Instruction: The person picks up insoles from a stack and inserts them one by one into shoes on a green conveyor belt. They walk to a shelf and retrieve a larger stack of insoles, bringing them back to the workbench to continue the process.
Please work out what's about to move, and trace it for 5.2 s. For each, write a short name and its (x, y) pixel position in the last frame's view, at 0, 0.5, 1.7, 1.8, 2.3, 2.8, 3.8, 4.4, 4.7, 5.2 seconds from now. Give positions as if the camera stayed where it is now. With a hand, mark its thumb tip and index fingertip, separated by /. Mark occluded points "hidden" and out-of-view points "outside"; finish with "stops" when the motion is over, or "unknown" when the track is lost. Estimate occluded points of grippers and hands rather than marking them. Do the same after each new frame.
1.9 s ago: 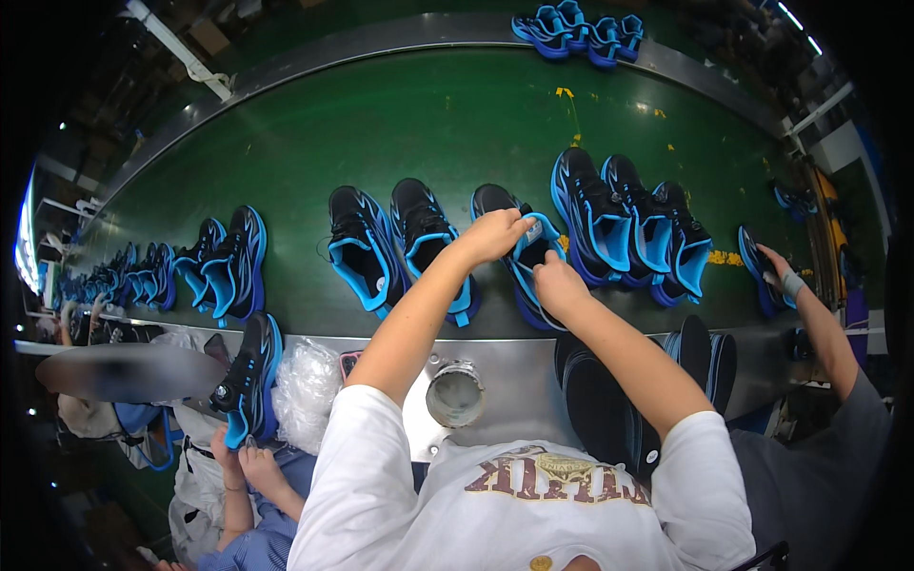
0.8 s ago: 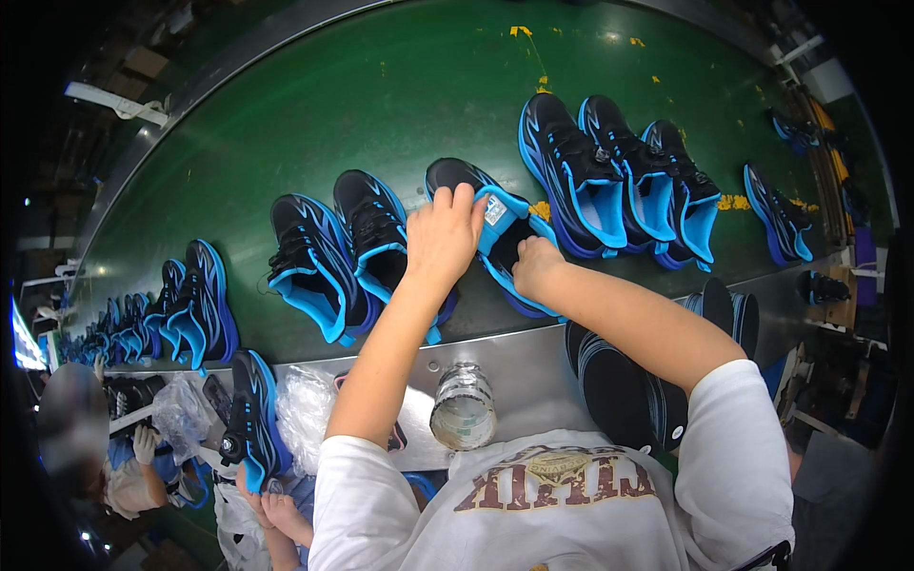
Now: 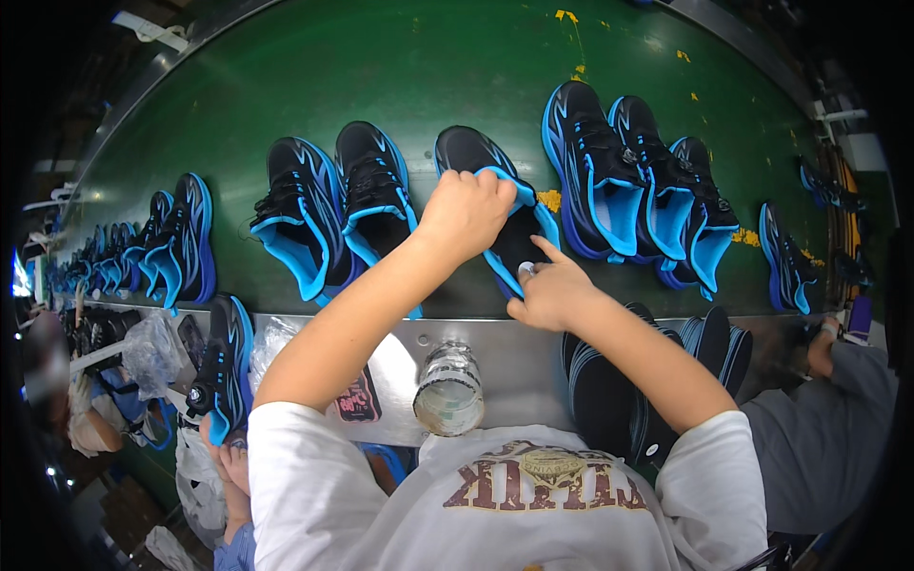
black and blue sneaker: (493, 211) (490, 231) stops
black and blue sneaker: (588, 168) (588, 168) (588, 168) (588, 168) (588, 168) (589, 187) (599, 197) (603, 195) (606, 196) (613, 208)
black insole with blue underside: (517, 246) (528, 283) (515, 260) stops
black insole with blue underside: hidden hidden (614, 374) (614, 374) (741, 310) (658, 213) (650, 209) (648, 211) (652, 222) (667, 252)
left hand: (498, 213)/(489, 197) (481, 312)/(472, 324) (511, 392)/(513, 380) (512, 393)/(510, 377) (666, 253)/(676, 201) (645, 150)/(634, 158) (665, 166)/(645, 156) (665, 175)/(667, 153) (659, 189)/(655, 160) (665, 237)/(673, 217)
right hand: (512, 293)/(533, 294) (560, 345)/(567, 323) (603, 436)/(629, 402) (606, 440)/(633, 406) (750, 357)/(751, 356) (676, 241)/(676, 240) (648, 229)/(648, 225) (643, 239)/(643, 235) (656, 259)/(657, 258) (654, 329)/(663, 311)

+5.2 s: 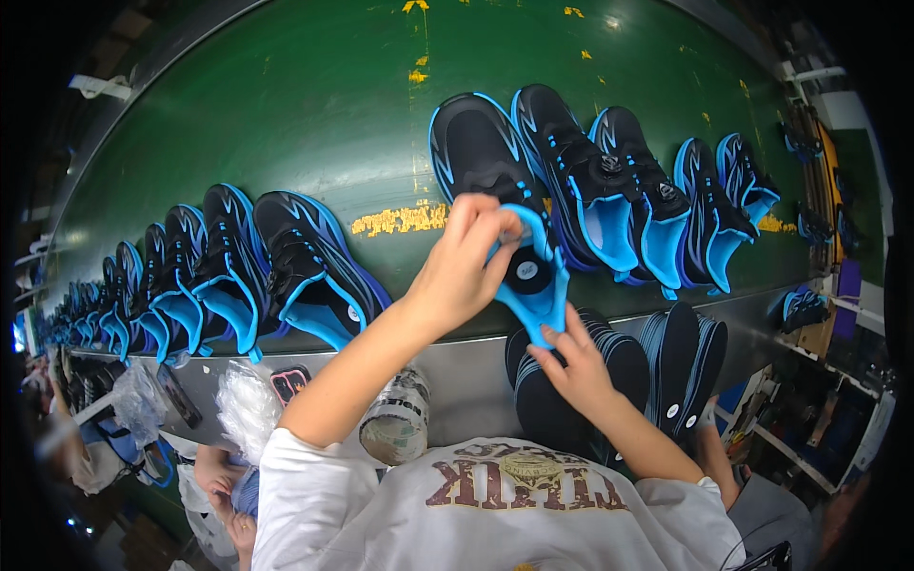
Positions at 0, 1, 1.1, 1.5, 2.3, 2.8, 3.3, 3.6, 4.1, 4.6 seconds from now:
black and blue sneaker: (500, 207) (443, 244) (438, 231) stops
black and blue sneaker: (574, 178) (574, 178) (574, 178) (574, 178) (567, 212) (560, 207) (554, 206) (555, 207) (566, 204) (573, 223)
black insole with blue underside: (526, 263) (452, 274) (441, 270) stops
black insole with blue underside: hidden (629, 377) (629, 377) (703, 352) (581, 221) (574, 217) (566, 219) (561, 221) (581, 235) (602, 269)
left hand: (510, 247)/(509, 222) (424, 223)/(422, 215) (419, 230)/(415, 229) (545, 206)/(529, 154) (585, 174)/(570, 177) (573, 171)/(563, 169) (568, 178)/(555, 171) (565, 178)/(547, 163) (574, 212)/(572, 173) (574, 250)/(580, 238)
right hand: (533, 353)/(544, 330) (620, 423)/(645, 395) (622, 424)/(648, 395) (705, 382)/(707, 376) (585, 253)/(593, 241) (586, 251)/(588, 246) (569, 241)/(572, 233) (576, 253)/(573, 246) (569, 291)/(580, 270) (604, 334)/(614, 323)

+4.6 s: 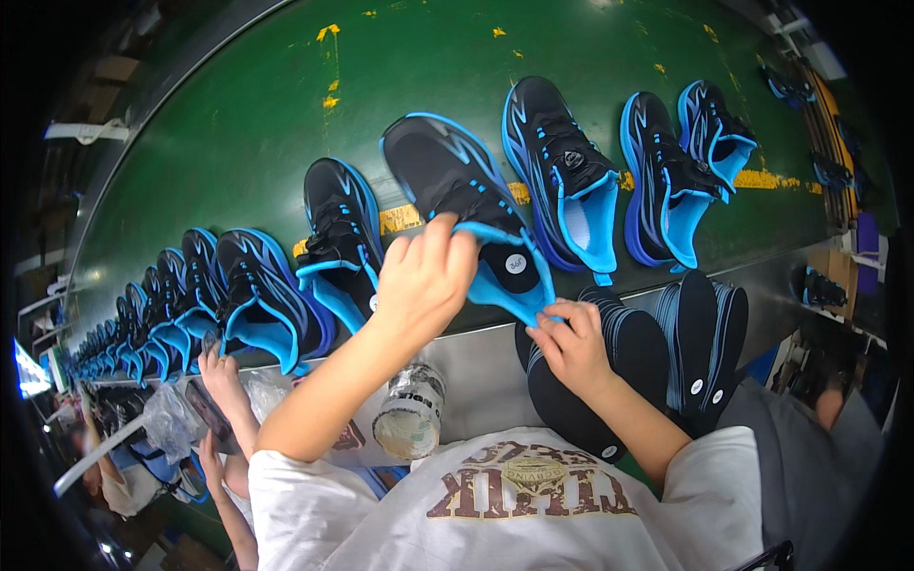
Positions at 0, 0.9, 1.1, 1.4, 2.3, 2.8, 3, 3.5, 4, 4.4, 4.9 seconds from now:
black and blue sneaker: (468, 217) (475, 199) stops
black insole with blue underside: (504, 263) (512, 237) stops
black insole with blue underside: hidden (580, 389) (583, 386) (673, 315) (598, 175) (603, 202) (588, 192) (581, 187) (586, 191) (588, 203) (596, 218)
left hand: (468, 246)/(462, 234) (444, 149)/(445, 173) (598, 198)/(563, 168) (614, 156)/(590, 139) (620, 147)/(582, 132) (609, 152)/(579, 138) (594, 131)/(562, 147) (592, 137)/(560, 146) (584, 146)/(584, 127) (570, 164)/(566, 145) (568, 150)/(566, 155)
right hand: (535, 330)/(543, 318) (589, 445)/(607, 404) (584, 443)/(598, 401) (684, 403)/(701, 370) (600, 203)/(600, 203) (618, 240)/(626, 226) (606, 222)/(606, 221) (594, 222)/(589, 216) (597, 235)/(610, 232) (607, 253)/(613, 242) (644, 308)/(655, 277)

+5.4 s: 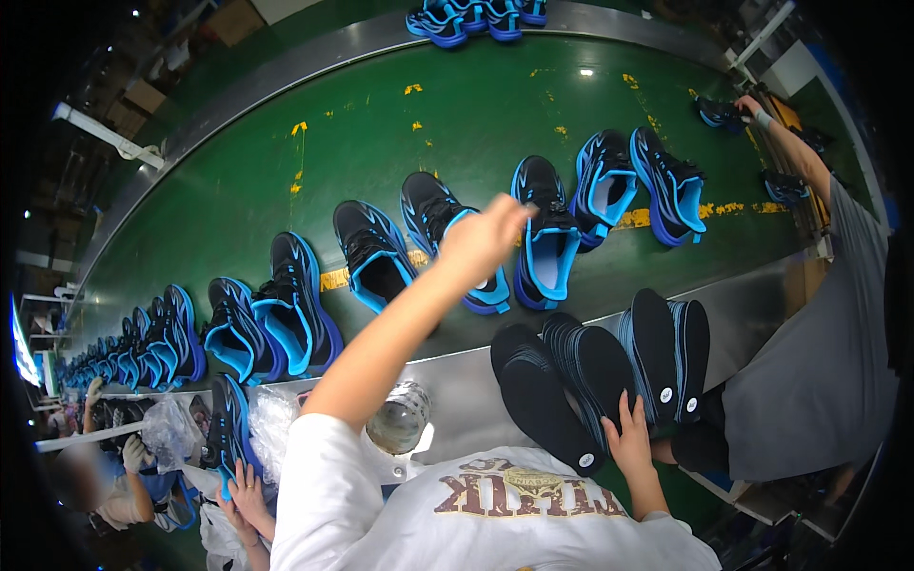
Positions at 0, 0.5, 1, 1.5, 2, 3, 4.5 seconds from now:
black and blue sneaker: (544, 233) (530, 234) (528, 236) (525, 235) (523, 237) (525, 239) (532, 235)
black insole with blue underside: (607, 375) (620, 298) (538, 238) (537, 241) (530, 245) (530, 255) (553, 265)
left hand: (522, 218)/(510, 212) (545, 195)/(527, 183) (543, 193)/(516, 207) (543, 195)/(519, 207) (535, 196)/(513, 209) (534, 202)/(508, 220) (539, 245)/(533, 227)
right hand: (606, 422)/(628, 390) (622, 289)/(623, 295) (540, 258)/(545, 248) (545, 263)/(546, 262) (537, 260)/(540, 258) (551, 279)/(549, 272) (576, 321)/(581, 307)

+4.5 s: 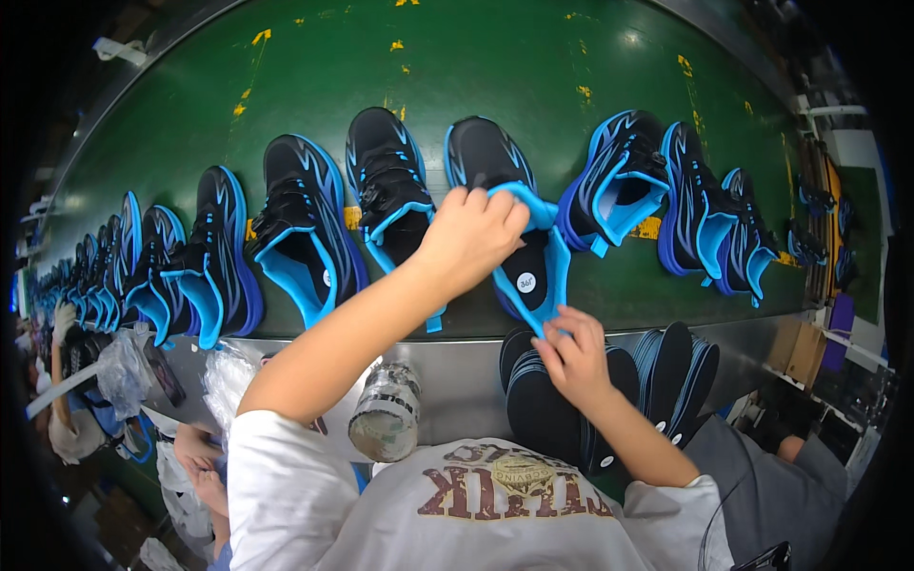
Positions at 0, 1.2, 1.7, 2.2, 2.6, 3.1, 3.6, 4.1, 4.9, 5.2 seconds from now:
black and blue sneaker: (615, 183) (615, 183) (615, 183) (615, 183) (615, 183) (615, 183) (615, 183) (618, 180) (634, 218) (636, 218)
black insole with blue underside: (527, 267) (529, 292) (535, 297) (517, 280) (521, 258) (513, 253) (528, 258) stops
black insole with blue underside: hidden hidden hidden hidden hidden (578, 389) (578, 389) (684, 341) (641, 227) (641, 221)
left hand: (515, 242)/(513, 219) (513, 276)/(513, 263) (511, 269)/(524, 251) (501, 283)/(501, 272) (492, 211)/(468, 184) (482, 196)/(472, 184) (441, 144)/(470, 146) (621, 187)/(625, 151) (672, 184)/(635, 193) (673, 187)/(648, 188)
right hand: (536, 343)/(546, 331) (548, 338)/(557, 322) (549, 347)/(560, 327) (540, 355)/(550, 334) (547, 349)/(552, 326) (572, 448)/(592, 411) (583, 455)/(611, 416) (686, 408)/(693, 391) (672, 266)/(671, 264) (647, 251)/(654, 240)

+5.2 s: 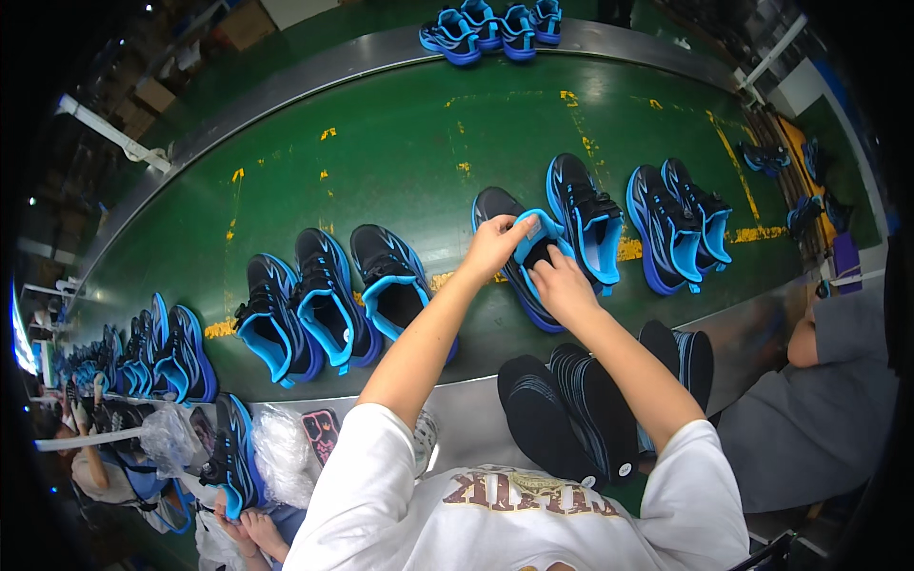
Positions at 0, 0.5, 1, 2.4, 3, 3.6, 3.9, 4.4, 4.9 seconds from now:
black insole with blue underside: (540, 258) (541, 261) (537, 270) hidden (536, 281) (534, 284) (530, 279) (522, 273) (519, 274)
left hand: (529, 218)/(522, 227) (529, 216)/(524, 237) (522, 223)/(518, 239) (530, 239)/(513, 232) (526, 247)/(516, 232) (520, 246)/(507, 236) (516, 240)/(508, 237) (514, 238)/(503, 236) (529, 237)/(504, 235)
right hand: (532, 282)/(540, 270) (544, 287)/(545, 286) (537, 287)/(542, 286) (497, 257)/(492, 243) (561, 322)/(565, 313) (603, 371)/(597, 351) (751, 503)/(759, 475) (670, 403)/(686, 376) (640, 417)/(661, 386)

